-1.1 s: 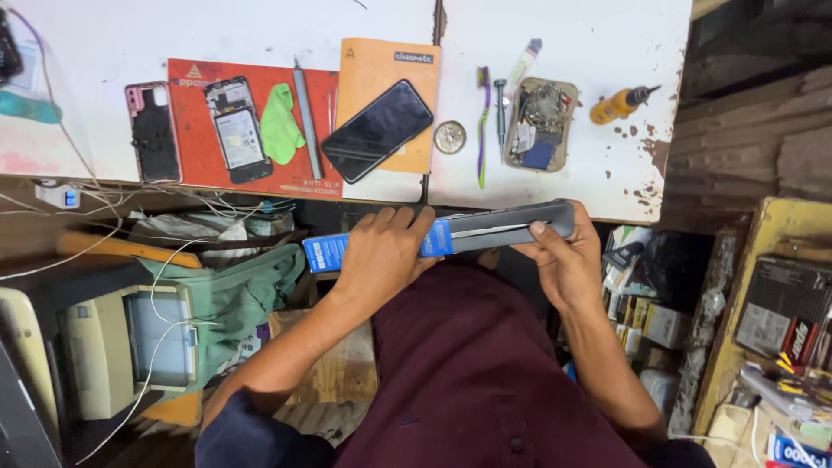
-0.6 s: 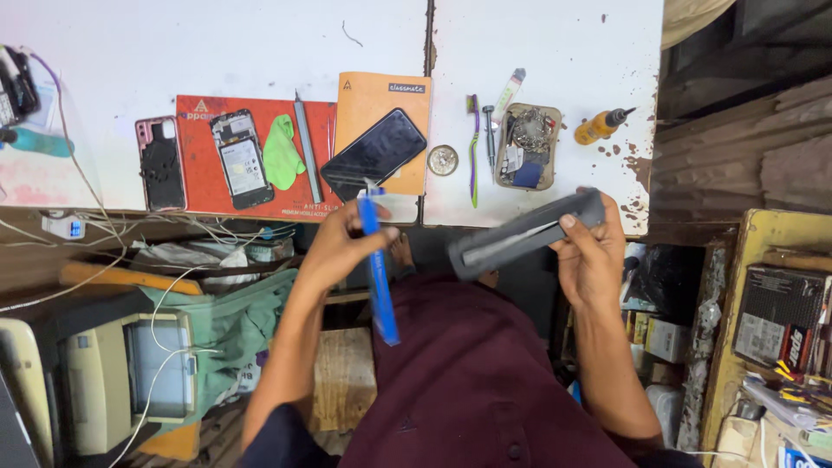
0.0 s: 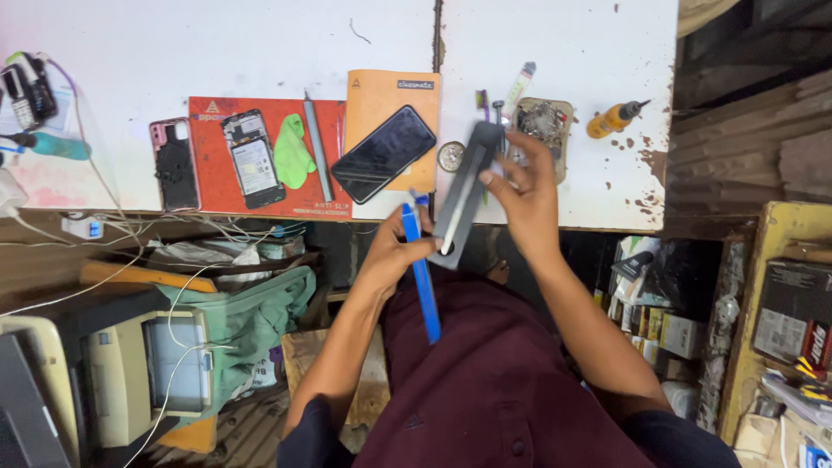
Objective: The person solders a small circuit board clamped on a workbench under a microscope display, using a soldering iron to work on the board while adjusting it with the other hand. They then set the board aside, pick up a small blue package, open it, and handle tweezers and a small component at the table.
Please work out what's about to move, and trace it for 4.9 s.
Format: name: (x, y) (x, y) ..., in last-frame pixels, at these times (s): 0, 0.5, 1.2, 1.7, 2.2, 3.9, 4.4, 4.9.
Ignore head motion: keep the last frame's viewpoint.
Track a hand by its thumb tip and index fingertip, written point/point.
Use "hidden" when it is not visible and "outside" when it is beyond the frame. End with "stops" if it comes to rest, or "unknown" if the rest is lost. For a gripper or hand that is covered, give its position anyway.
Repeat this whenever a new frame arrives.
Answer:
blue package sleeve: (421, 270) (438, 227) (433, 203) (464, 122) (485, 111) stops
black plastic tweezer tray: (465, 195) (432, 129) (437, 122) (460, 57) (456, 60) (457, 88) stops
metal tweezers: (459, 211) (437, 153) (493, 157) (544, 198) (548, 205) hidden (417, 233) (446, 289)
left hand: (439, 241)/(427, 221) (442, 194)/(419, 182) (441, 163)/(418, 150) (490, 50)/(440, 60) (525, 32)/(464, 38) (206, 197)/(209, 203) (285, 247)/(296, 237) (412, 249)/(417, 231)
right hand: (485, 180)/(511, 147) (451, 201)/(451, 188) (492, 182)/(489, 183) (545, 233)/(538, 236) (550, 246)/(544, 248) (436, 197)/(436, 199) (431, 267)/(427, 276) (451, 308)/(442, 304)

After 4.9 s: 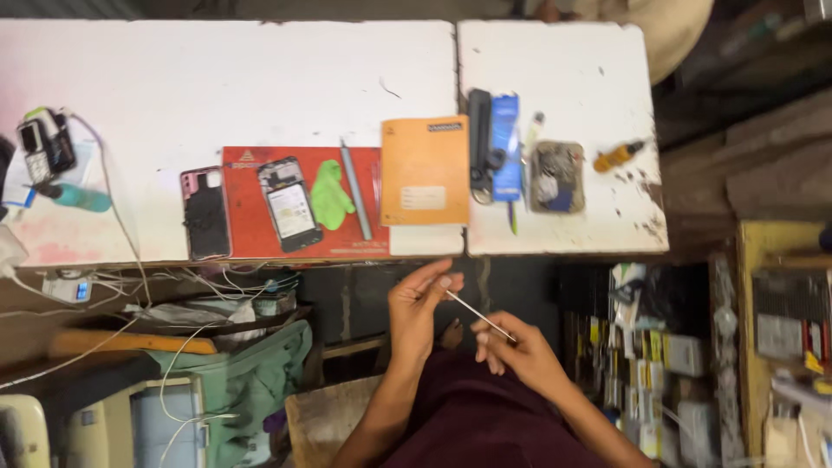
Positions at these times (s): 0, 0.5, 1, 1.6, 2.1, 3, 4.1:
metal tweezers: (480, 316) (524, 336) (547, 309) (595, 325) (601, 286) (599, 278) (627, 276)
small red wire spool: (495, 159) (495, 159) (495, 159) (491, 153) (524, 225) (533, 259) (530, 257)
left hand: (447, 277)/(449, 260) (509, 291)/(522, 280) (426, 63)/(418, 17) (509, 153)/(505, 133) (518, 217)/(541, 211) (534, 255)/(543, 240) (546, 266)/(551, 260)
right hand: (487, 335)/(476, 332) (538, 362)/(531, 335) (560, 337)/(550, 317) (606, 329)/(598, 314) (575, 276)/(577, 265) (570, 273)/(567, 270) (600, 274)/(591, 272)

